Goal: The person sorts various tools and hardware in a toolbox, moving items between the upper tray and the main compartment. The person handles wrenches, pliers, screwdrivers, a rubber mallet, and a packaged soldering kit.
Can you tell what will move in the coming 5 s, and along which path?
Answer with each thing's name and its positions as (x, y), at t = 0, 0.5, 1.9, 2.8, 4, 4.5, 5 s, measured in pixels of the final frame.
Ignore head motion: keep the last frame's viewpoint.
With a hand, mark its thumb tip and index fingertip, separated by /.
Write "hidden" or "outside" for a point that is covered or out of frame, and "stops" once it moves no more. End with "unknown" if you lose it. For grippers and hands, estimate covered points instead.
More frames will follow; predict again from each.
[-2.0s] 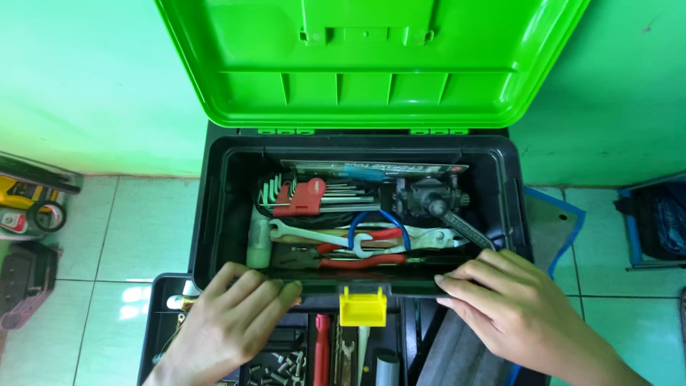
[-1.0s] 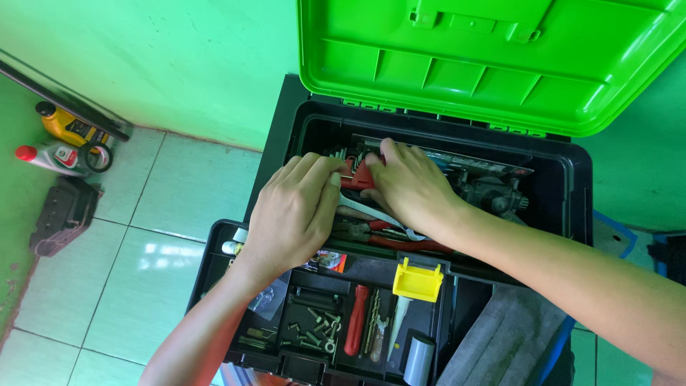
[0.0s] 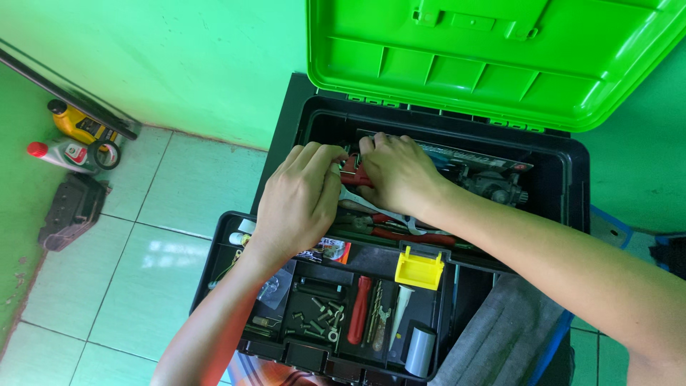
hex key set in red holders: (353, 169) (369, 153) (409, 179) (330, 273) (334, 273) (334, 271) (338, 269)
left hand: (334, 170)/(340, 158) (329, 166)/(325, 146) (426, 231)/(403, 151) (314, 283)/(312, 266) (299, 274)/(297, 255) (294, 263)/(296, 247) (288, 258)/(286, 244)
right hand: (359, 188)/(368, 147) (377, 184)/(392, 144) (392, 231)/(426, 170) (362, 307)/(342, 270) (388, 295)/(384, 271) (388, 291)/(385, 259) (398, 305)/(402, 273)

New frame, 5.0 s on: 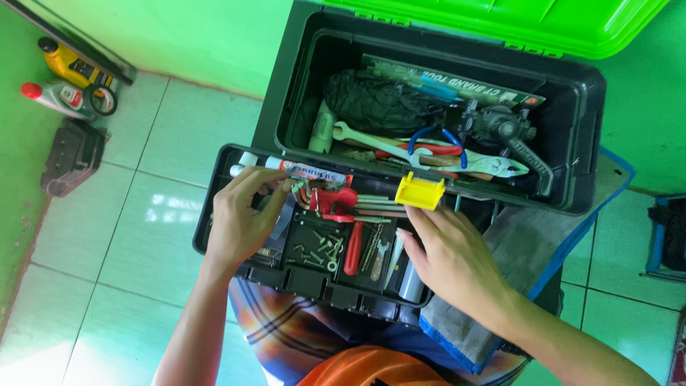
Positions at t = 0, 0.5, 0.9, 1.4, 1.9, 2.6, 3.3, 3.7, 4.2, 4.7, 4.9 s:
silver open-end wrench: (383, 146) (383, 146) (383, 146) (383, 140) (407, 126) (443, 101) (456, 99) (507, 67) (498, 78) (481, 67) (476, 76)
crumpled black plastic bag: (381, 102) (381, 102) (381, 102) (381, 102) (381, 102) (381, 102) (381, 102) (417, 108) (422, 108) (422, 110) (422, 100)
left hand: (290, 186)/(289, 171) (369, 96)/(372, 83) (369, 127)/(384, 94) (383, 92)/(384, 83) (395, 134)/(404, 110) (423, 102)/(400, 90) (427, 104)/(426, 66) (384, 125)/(405, 76) (374, 135)/(390, 106) (358, 147)/(381, 124) (364, 113)/(375, 89)
right hand: (401, 236)/(406, 205) (450, 112)/(450, 91) (408, 141)/(416, 106) (427, 150)/(423, 141) (444, 141)/(431, 127) (462, 111)/(483, 113) (502, 123)/(499, 126) (545, 100)/(532, 121) (539, 106)/(528, 128) (521, 96)/(511, 120) (486, 118)/(509, 128)

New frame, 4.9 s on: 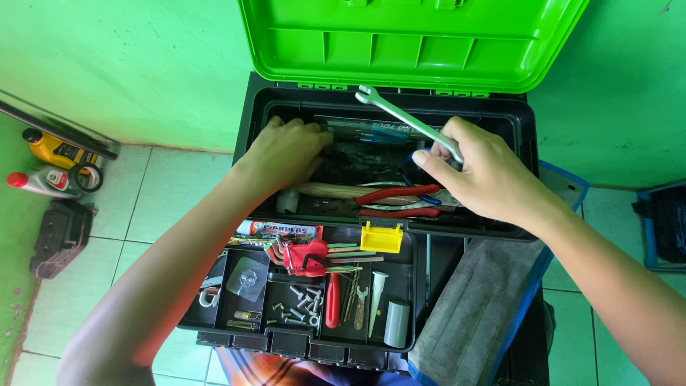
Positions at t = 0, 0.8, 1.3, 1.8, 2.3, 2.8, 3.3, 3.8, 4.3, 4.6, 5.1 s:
silver open-end wrench: (412, 122) (414, 109) (401, 117) (418, 79) (461, 84) (458, 109) (428, 150) (411, 154) (397, 154) (407, 136) (415, 127)
packaged soldering tool kit: (390, 132) (391, 127) (384, 131) (383, 105) (364, 180) (330, 222) (325, 289) (324, 298) stops
left hand: (318, 166)/(326, 143) (320, 130)/(328, 123) (328, 133)/(333, 121) (319, 84)/(319, 77) (253, 153)/(261, 155) (232, 206)/(243, 210) (256, 264)/(262, 264) (257, 277)/(256, 263) (329, 183)/(339, 146) (329, 181)/(338, 139) (335, 183)/(339, 138)
right hand: (426, 161)/(449, 166) (447, 131)/(451, 126) (439, 133)/(442, 125) (435, 101)/(447, 99) (457, 140)/(489, 140) (466, 138)/(475, 147) (450, 154)/(459, 149) (432, 164)/(446, 156) (410, 160)/(422, 154) (431, 140)/(440, 133) (439, 137)/(446, 131)

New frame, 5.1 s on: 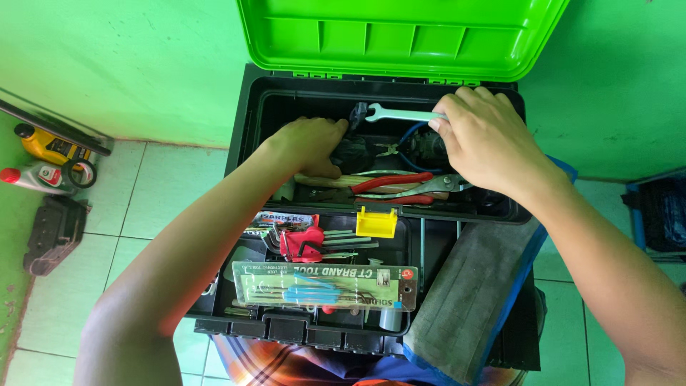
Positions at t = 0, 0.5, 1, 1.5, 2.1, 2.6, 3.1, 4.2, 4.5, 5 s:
silver open-end wrench: (414, 115) (416, 117) (406, 124) (398, 135) (388, 140) (394, 154) (394, 154) (388, 149) (387, 147) (376, 147)
red-handled pliers: (371, 190) (371, 190) (371, 190) (371, 190) (371, 190) (376, 178) (388, 160) (320, 252) (317, 259) (320, 269)
silver slip-joint pliers: (431, 184) (431, 184) (431, 184) (431, 184) (431, 184) (431, 184) (431, 184) (431, 184) (401, 176) (385, 172)
crumpled black plastic bag: (352, 145) (347, 145) (345, 146) (346, 149) (347, 149) (327, 146) stops
left hand: (334, 175)/(338, 130) (332, 173)/(335, 136) (327, 162)/(334, 134) (335, 173)/(338, 133) (335, 173)/(339, 132) (345, 171)/(339, 144) (364, 185)/(371, 120) (307, 276)/(306, 229) (308, 279)/(306, 235) (301, 265)/(295, 234)
right hand: (437, 127)/(444, 122) (440, 126)/(447, 129) (427, 129)/(434, 130) (411, 141)/(421, 136) (395, 176)/(414, 138) (423, 150)/(408, 135) (447, 153)/(460, 135) (413, 172)/(416, 160) (402, 189)/(411, 153) (393, 173)/(403, 165)

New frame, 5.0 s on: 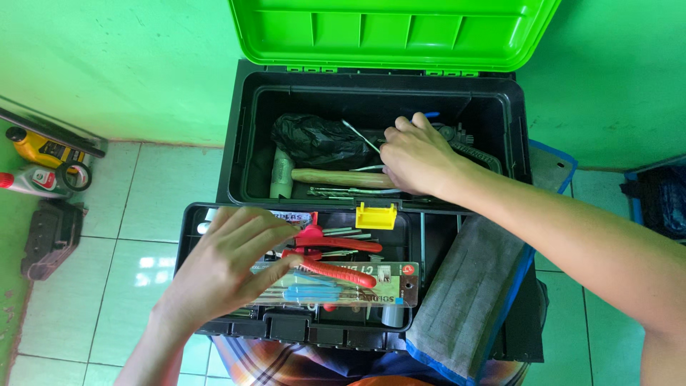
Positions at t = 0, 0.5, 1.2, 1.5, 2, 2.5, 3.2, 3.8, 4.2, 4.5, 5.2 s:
silver open-end wrench: (371, 145) (377, 124) (544, 34) (435, 97) (322, 230) (349, 235) (403, 229) (382, 238) (392, 225) stops
silver slip-joint pliers: (381, 168) (412, 178) (467, 157) (459, 239) (344, 271) (376, 275) (419, 251) (433, 266) (439, 252) stops
blue-handled small pliers: (427, 116) (427, 116) (427, 116) (427, 116) (427, 116) (427, 116) (427, 116) (427, 116) (427, 116) (405, 140) (487, 112)
crumpled black plastic bag: (322, 140) (322, 140) (322, 140) (322, 140) (322, 140) (322, 140) (322, 140) (322, 140) (322, 140) (322, 140) (339, 147)
left hand: (299, 265)/(292, 234) (312, 170)/(306, 156) (393, 194)/(383, 178) (352, 230)/(340, 210) (318, 270)/(317, 253) (349, 292)/(324, 270) (323, 272)/(334, 249) (329, 280)/(335, 245) (323, 239)/(317, 222) (349, 178)/(339, 162) (312, 159)/(332, 130)
right hand: (389, 170)/(399, 162) (401, 151)/(410, 142) (520, 45)/(516, 48) (451, 151)/(466, 147) (354, 259)/(351, 236) (393, 282)/(373, 241) (439, 249)/(423, 225) (429, 282)/(399, 221) (435, 188)/(443, 189) (413, 163)/(414, 165) (518, 133)/(538, 126)

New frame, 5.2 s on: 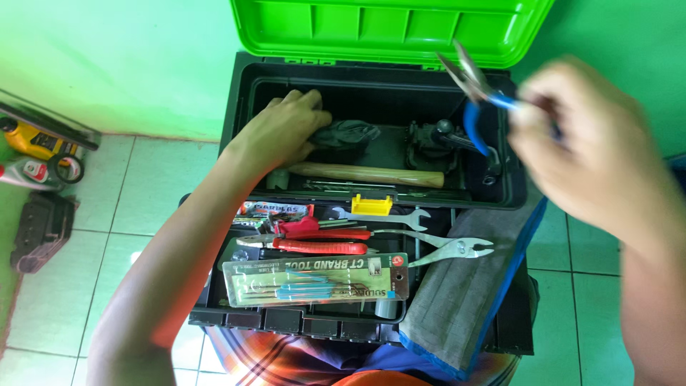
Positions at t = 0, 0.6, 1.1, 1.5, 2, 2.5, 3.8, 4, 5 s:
blue-handled small pliers: (482, 96) (413, 227) (406, 240) stops
crumpled black plastic bag: (337, 135) (333, 111) (338, 117) (337, 107) (338, 108) (342, 112) (341, 110) (338, 122) hidden
bunch of metal drill bits and screwdriver shafts: (356, 189) (356, 189) (356, 189) (356, 189) (351, 186) (348, 182) (393, 132) (405, 81) (338, 69)
left hand: (309, 147)/(329, 119) (303, 125)/(323, 95) (311, 132)/(321, 109) (311, 121)/(320, 94) (310, 124)/(319, 96) (313, 129)/(322, 101) (313, 129)/(325, 98) (312, 138)/(329, 100) (355, 88)/(378, 74)
right hand: (512, 120)/(532, 113) (422, 237)/(432, 232) (418, 158)/(420, 154) (393, 191)/(379, 165) (383, 190)/(386, 160) (380, 191)/(384, 189) (424, 136)/(432, 157) (440, 100)/(433, 122) (376, 116)/(357, 135)

